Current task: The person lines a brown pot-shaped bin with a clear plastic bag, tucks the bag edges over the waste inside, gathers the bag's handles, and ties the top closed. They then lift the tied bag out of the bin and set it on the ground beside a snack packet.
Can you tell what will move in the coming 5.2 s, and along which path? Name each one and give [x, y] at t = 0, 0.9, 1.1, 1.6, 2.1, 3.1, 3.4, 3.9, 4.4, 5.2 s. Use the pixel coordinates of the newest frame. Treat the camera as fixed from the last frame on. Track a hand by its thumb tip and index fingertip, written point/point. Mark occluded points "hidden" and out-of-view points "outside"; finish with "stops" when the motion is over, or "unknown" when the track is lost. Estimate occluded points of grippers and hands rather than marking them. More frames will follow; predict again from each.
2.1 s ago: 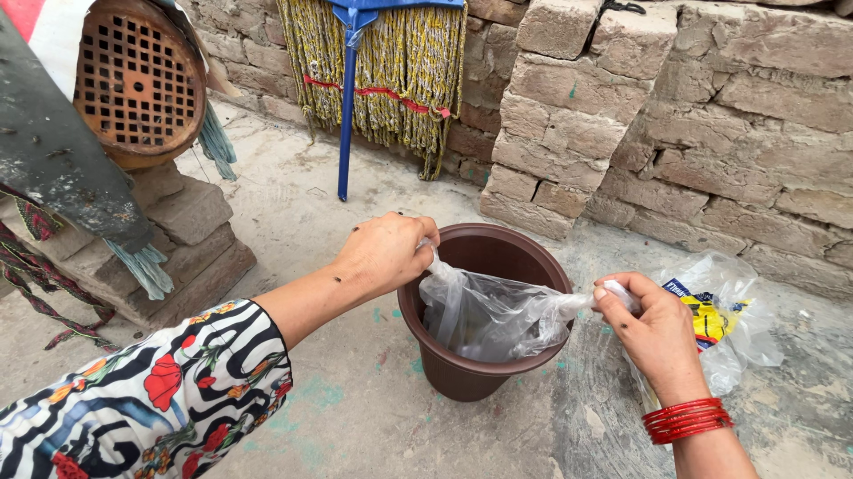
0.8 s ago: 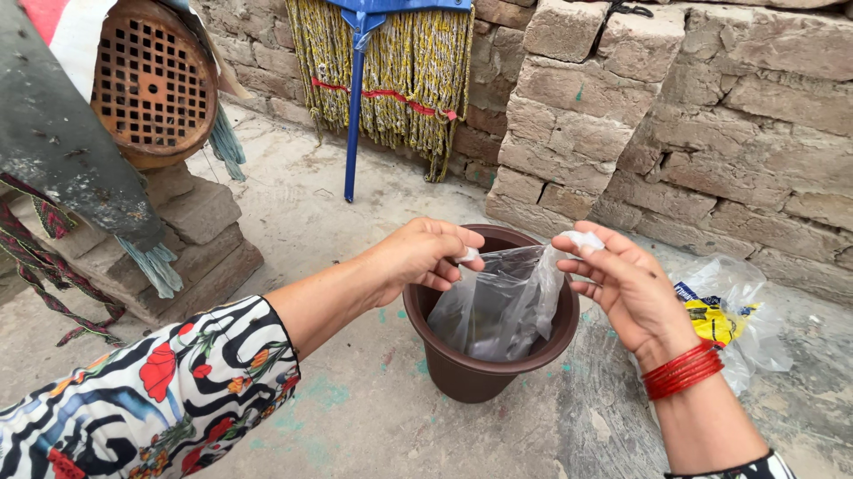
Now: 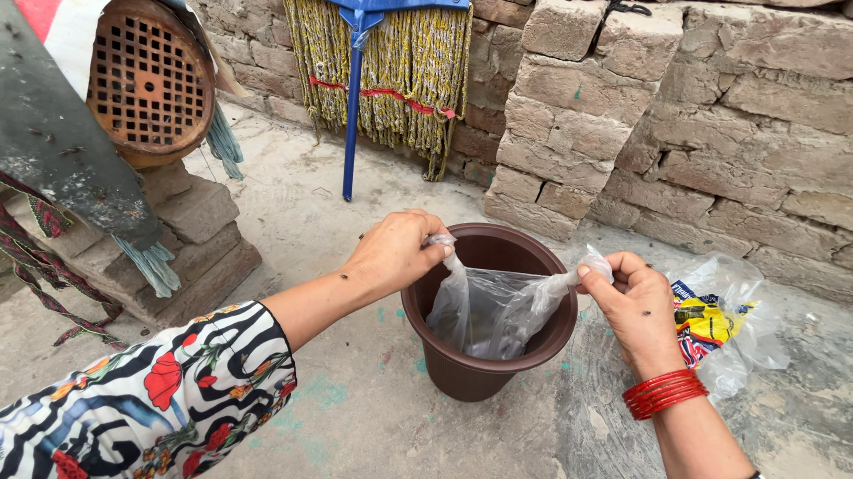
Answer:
left hand: [446, 250]/[443, 243] [437, 245]/[452, 253] [446, 265]/[457, 239] [453, 248]/[453, 254] [465, 263]/[448, 264] [473, 262]/[475, 254] [489, 270]/[497, 246] [494, 270]/[511, 253] [477, 308]/[513, 290] [511, 309]/[510, 288]
right hand: [584, 272]/[588, 273] [598, 276]/[581, 269] [601, 267]/[584, 260] [573, 241]/[569, 224] [540, 279]/[538, 262] [506, 287]/[507, 258] [494, 291]/[490, 265] [494, 289]/[495, 284] [515, 284]/[511, 277] [522, 275]/[512, 275]

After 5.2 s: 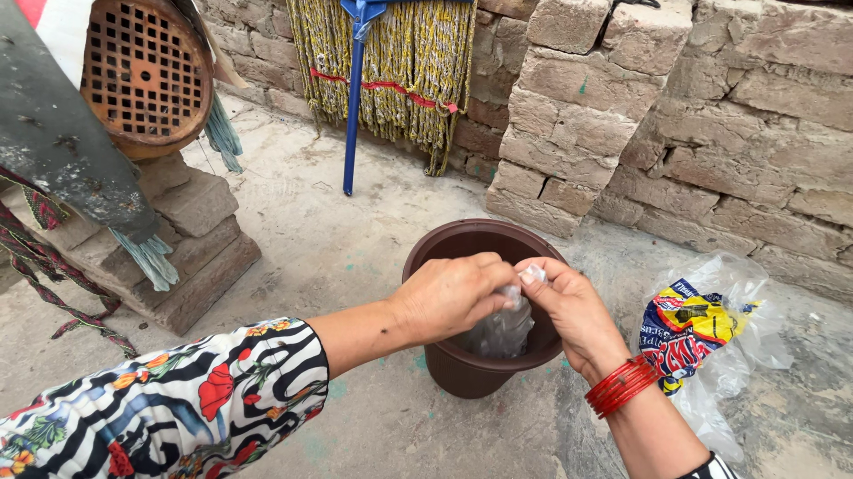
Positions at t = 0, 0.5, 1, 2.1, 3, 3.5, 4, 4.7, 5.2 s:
left hand: [513, 306]/[512, 285] [504, 276]/[492, 266] [507, 276]/[501, 259] [483, 296]/[526, 252] [477, 297]/[480, 291] [505, 317]/[487, 286] [487, 313]/[470, 298] [484, 294]/[478, 280] [499, 327]/[506, 279]
right hand: [525, 272]/[514, 272] [497, 298]/[519, 294] [506, 297]/[523, 296] [506, 310]/[504, 291] [522, 301]/[505, 296] [517, 302]/[504, 293] [515, 303]/[506, 281] [514, 304]/[504, 308] [521, 294]/[506, 302]

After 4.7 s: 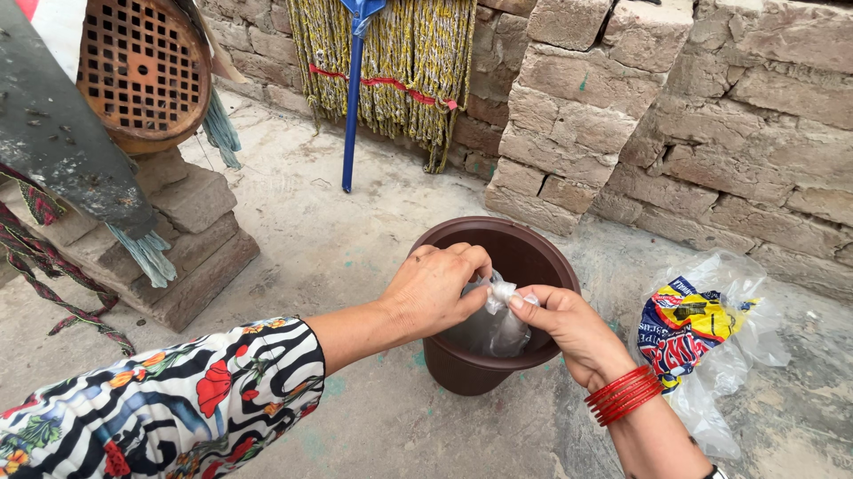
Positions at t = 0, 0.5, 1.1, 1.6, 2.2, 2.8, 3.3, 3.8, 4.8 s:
left hand: [484, 291]/[477, 278] [498, 325]/[506, 277] [486, 294]/[492, 273] [474, 289]/[472, 285] [470, 293]/[470, 285] [463, 292]/[463, 284] [454, 289]/[460, 283] [444, 293]/[446, 292] [414, 282]/[413, 285]
right hand: [513, 302]/[503, 305] [520, 292]/[505, 299] [519, 290]/[510, 287] [518, 290]/[511, 281] [519, 292]/[513, 284] [530, 287]/[524, 281] [535, 286]/[533, 279] [544, 288]/[542, 282] [572, 285]/[572, 283]

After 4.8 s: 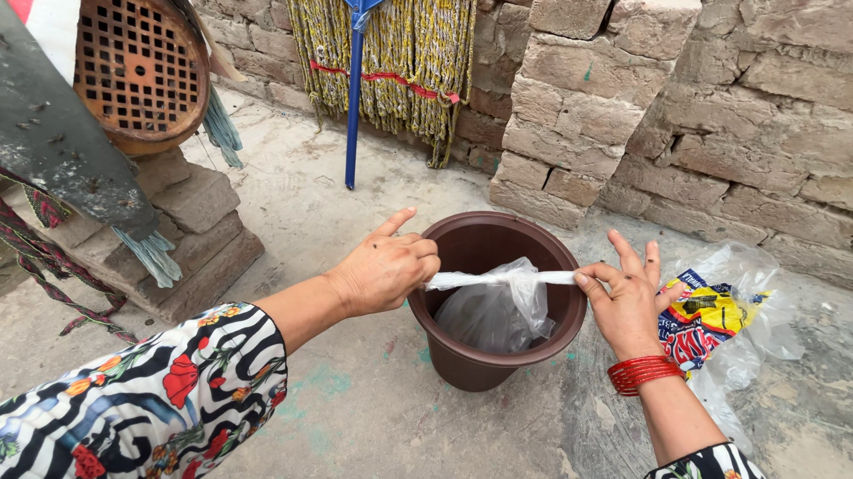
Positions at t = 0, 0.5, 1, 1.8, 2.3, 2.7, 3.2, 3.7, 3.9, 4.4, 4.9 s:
clear plastic bin liner bag: [496, 307] [496, 309] [494, 311] [502, 323] [501, 323] [498, 320] [496, 315] stops
left hand: [418, 279]/[417, 282] [410, 287]/[411, 287] [420, 301]/[419, 290] [506, 305]/[516, 285] [500, 310]/[499, 296] [488, 309]/[491, 298] [485, 302]/[490, 268] [464, 298]/[462, 284] [462, 300]/[461, 285] [459, 301]/[452, 289] [458, 295]/[452, 288]
right hand: [578, 280]/[578, 277] [580, 284]/[579, 283] [569, 283]/[574, 273] [528, 290]/[536, 281] [527, 301]/[534, 296] [528, 305]/[534, 301] [550, 294]/[556, 289] [532, 299]/[526, 274] [532, 303]/[526, 277] [531, 301]/[530, 291] [544, 297]/[543, 293]

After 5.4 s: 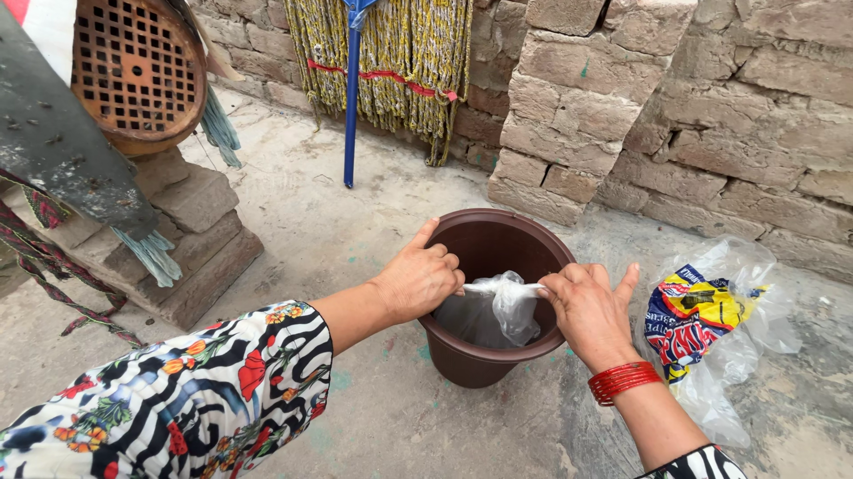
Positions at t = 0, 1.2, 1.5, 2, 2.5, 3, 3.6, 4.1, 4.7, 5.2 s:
left hand: [455, 290]/[446, 285] [457, 293]/[441, 287] [462, 286]/[445, 284] [492, 287]/[479, 290] [505, 300]/[497, 296] [496, 266]/[493, 266] [485, 251]/[493, 255] [489, 302]/[491, 275] [490, 306]/[493, 289] [491, 301]/[501, 282]
right hand: [546, 294]/[542, 289] [550, 285]/[549, 283] [540, 273]/[528, 270] [526, 259]/[515, 243] [507, 269]/[490, 264] [501, 284]/[488, 274] [507, 277]/[496, 278] [507, 277]/[496, 280] [512, 279]/[520, 278] [511, 285]/[515, 281]

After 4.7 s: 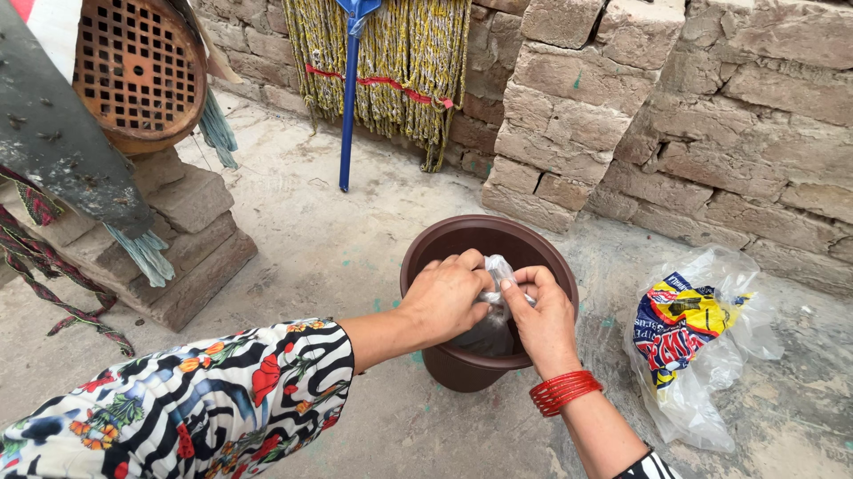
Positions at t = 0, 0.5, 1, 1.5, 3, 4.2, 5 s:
left hand: [483, 310]/[486, 294] [484, 305]/[494, 287] [478, 307]/[482, 288] [475, 310]/[481, 290] [475, 304]/[478, 295] [475, 302]/[493, 269] [479, 298]/[474, 291]
right hand: [505, 283]/[513, 283] [503, 290]/[508, 286] [488, 316]/[499, 261] [491, 314]/[494, 282] [484, 317]/[492, 301] [494, 308]/[502, 286] [501, 300]/[505, 283]

